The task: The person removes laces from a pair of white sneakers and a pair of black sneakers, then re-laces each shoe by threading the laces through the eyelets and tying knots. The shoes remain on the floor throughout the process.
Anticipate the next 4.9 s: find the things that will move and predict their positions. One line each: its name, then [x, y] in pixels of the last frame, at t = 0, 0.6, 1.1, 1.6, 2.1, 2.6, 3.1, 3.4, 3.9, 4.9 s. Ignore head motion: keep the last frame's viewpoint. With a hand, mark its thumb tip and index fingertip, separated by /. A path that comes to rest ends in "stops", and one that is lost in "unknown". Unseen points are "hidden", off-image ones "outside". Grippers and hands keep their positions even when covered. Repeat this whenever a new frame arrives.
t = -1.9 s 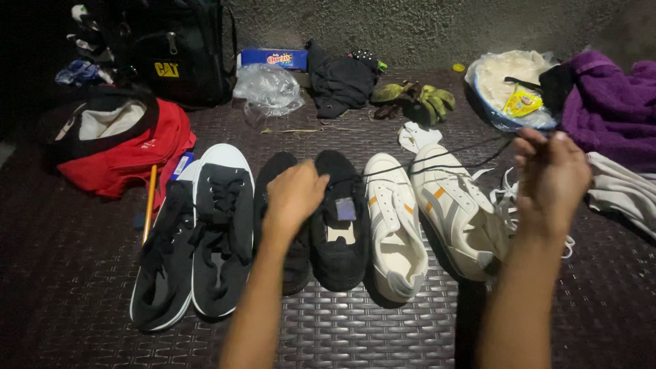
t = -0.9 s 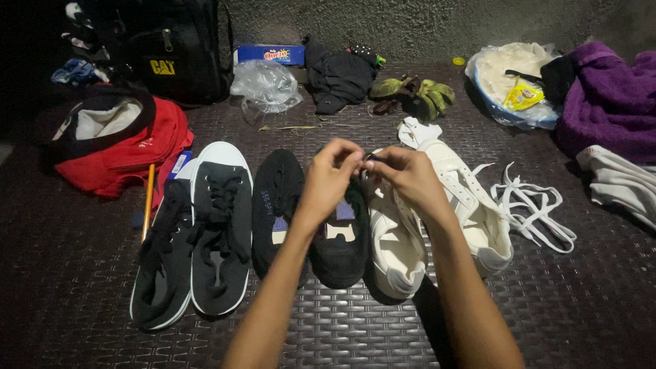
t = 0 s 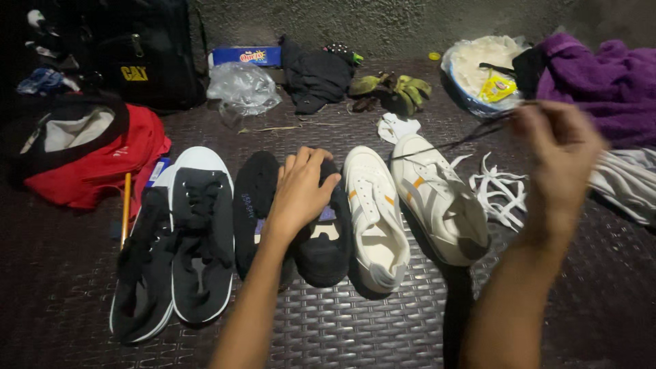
black shoelace: [461, 140] [534, 194] [516, 204] stops
black shoelace: [263, 197] [263, 197] [263, 197] [278, 188] [276, 179] [278, 190] [288, 169] [300, 158] [305, 161] [284, 178]
left hand: [338, 178]/[330, 159] [384, 184]/[382, 172] [295, 172]/[291, 161] [271, 188]/[263, 188] [273, 174]/[271, 174] [274, 175]/[275, 177] [271, 199]/[269, 185] [272, 201]/[271, 184] [285, 202]/[279, 193] [270, 182]/[266, 185]
right hand: [529, 112]/[532, 108] [558, 176]/[559, 168] [507, 133]/[509, 125] [294, 177]/[289, 171] [285, 165]/[283, 161] [291, 185]/[288, 182] [304, 143]/[304, 141] [341, 117]/[340, 115] [364, 108]/[365, 105] [298, 153]/[300, 152]

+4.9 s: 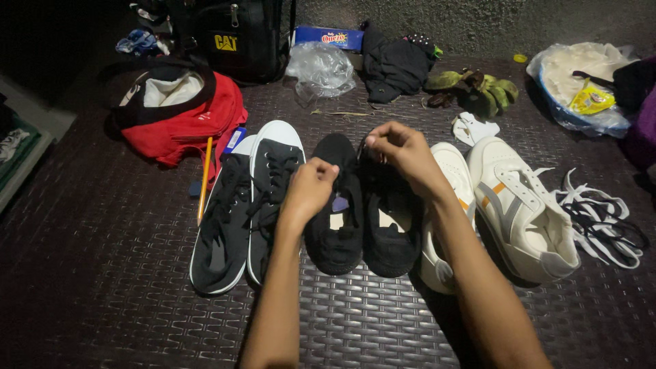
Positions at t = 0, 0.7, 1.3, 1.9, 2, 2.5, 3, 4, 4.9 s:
black shoelace: [354, 164] [371, 154] [339, 171] [338, 166] [341, 168] [339, 174] [340, 175] [343, 165] [349, 160]
left hand: [335, 167]/[328, 169] [339, 191]/[331, 190] [329, 165]/[326, 162] [309, 148]/[307, 142] [330, 162]/[325, 156] [333, 174]/[328, 176] [334, 175]/[330, 177] [334, 171]/[330, 172] [335, 170]/[330, 170]
right hand: [370, 140]/[371, 140] [412, 114]/[403, 119] [341, 188]/[346, 176] [351, 181]/[355, 178] [354, 178]/[354, 176] [342, 181]/[335, 170] [344, 181]/[343, 173] [349, 159]/[351, 156] [358, 144]/[359, 143]

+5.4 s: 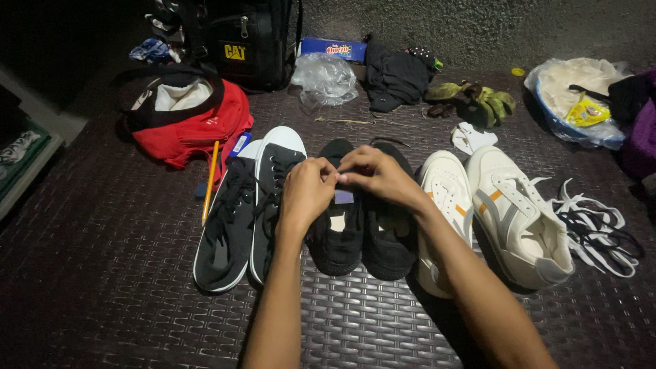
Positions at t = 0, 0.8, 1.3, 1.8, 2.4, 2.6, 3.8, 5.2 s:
black shoelace: [341, 173] [348, 166] [362, 155] [343, 171] [367, 153] [348, 172] stops
left hand: [337, 173]/[331, 172] [337, 175]/[333, 172] [336, 175]/[331, 172] [339, 175]/[333, 174] [330, 173]/[327, 169] [329, 173]/[329, 170] [333, 193]/[338, 181] [343, 173]/[341, 168]
right hand: [341, 180]/[339, 170] [350, 170]/[346, 154] [382, 134]/[381, 135] [346, 175]/[344, 171] [385, 139]/[391, 133] [357, 174]/[357, 169] [359, 186]/[357, 183] [357, 180]/[358, 180]

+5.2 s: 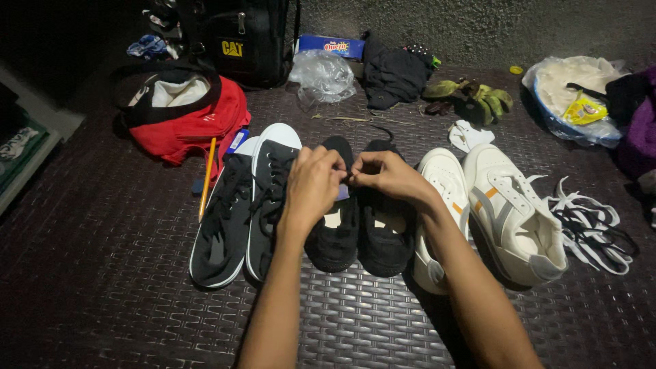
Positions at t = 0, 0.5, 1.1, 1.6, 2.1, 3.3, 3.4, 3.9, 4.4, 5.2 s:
left hand: [341, 171]/[339, 166] [326, 165]/[328, 144] [339, 179]/[336, 163] [334, 164]/[332, 161] [332, 171]/[333, 154] [337, 176]/[325, 164] [334, 184]/[323, 173] [323, 172]/[322, 169] [326, 182]/[330, 164] [328, 160]/[322, 158]
right hand: [355, 179]/[356, 179] [356, 179]/[358, 179] [358, 179]/[359, 179] [356, 178]/[358, 178] [357, 180]/[359, 179] [355, 178]/[357, 178] [355, 178]/[355, 171] [344, 176]/[342, 164] [356, 171]/[348, 159] [354, 178]/[357, 183]

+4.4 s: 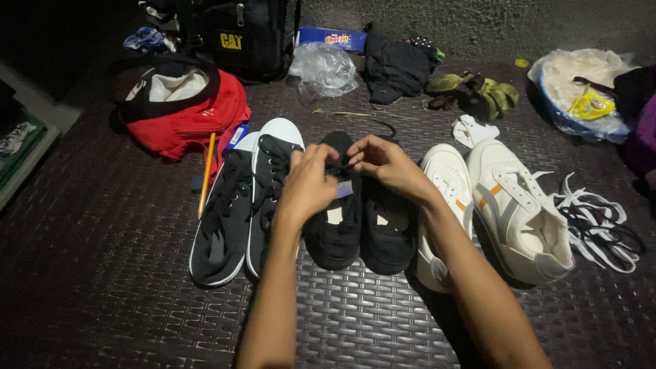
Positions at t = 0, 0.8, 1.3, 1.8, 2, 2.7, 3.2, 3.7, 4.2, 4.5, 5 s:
black shoelace: [342, 165] [340, 171] [346, 171] [335, 168] [345, 167] [325, 169] [342, 170] [303, 172] [324, 172] [344, 171] [338, 168]
left hand: [328, 179]/[332, 161] [329, 157]/[324, 154] [344, 164]/[342, 159] [316, 155]/[314, 145] [340, 168]/[340, 158] [302, 156]/[298, 132] [334, 161]/[331, 159] [270, 144]/[261, 142] [307, 153]/[300, 145] [343, 177]/[336, 172] [330, 165]/[329, 163]
right hand: [358, 168]/[350, 155] [356, 174]/[360, 179] [355, 173]/[360, 177] [356, 172]/[362, 175] [356, 171]/[362, 175] [355, 173]/[361, 176] [356, 172]/[362, 176] [355, 171]/[361, 175] [360, 173]/[356, 168] [358, 173]/[351, 165] [345, 171]/[349, 165]

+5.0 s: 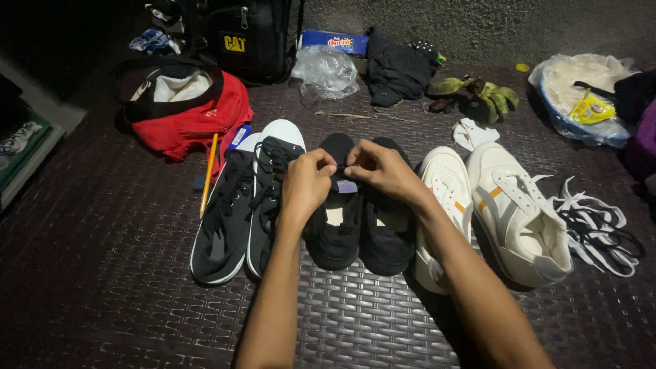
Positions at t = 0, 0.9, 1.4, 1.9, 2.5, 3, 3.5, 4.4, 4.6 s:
black shoelace: [340, 169] [340, 166] [351, 161] [341, 168] [358, 151] [350, 160] [364, 149] [377, 155] [347, 170]
right hand: [348, 173]/[351, 166] [347, 173]/[345, 159] [365, 142]/[361, 142] [346, 165]/[345, 162] [369, 146]/[370, 127] [358, 153]/[358, 149] [369, 146]/[375, 122] [398, 134]/[414, 112] [352, 169]/[364, 161]

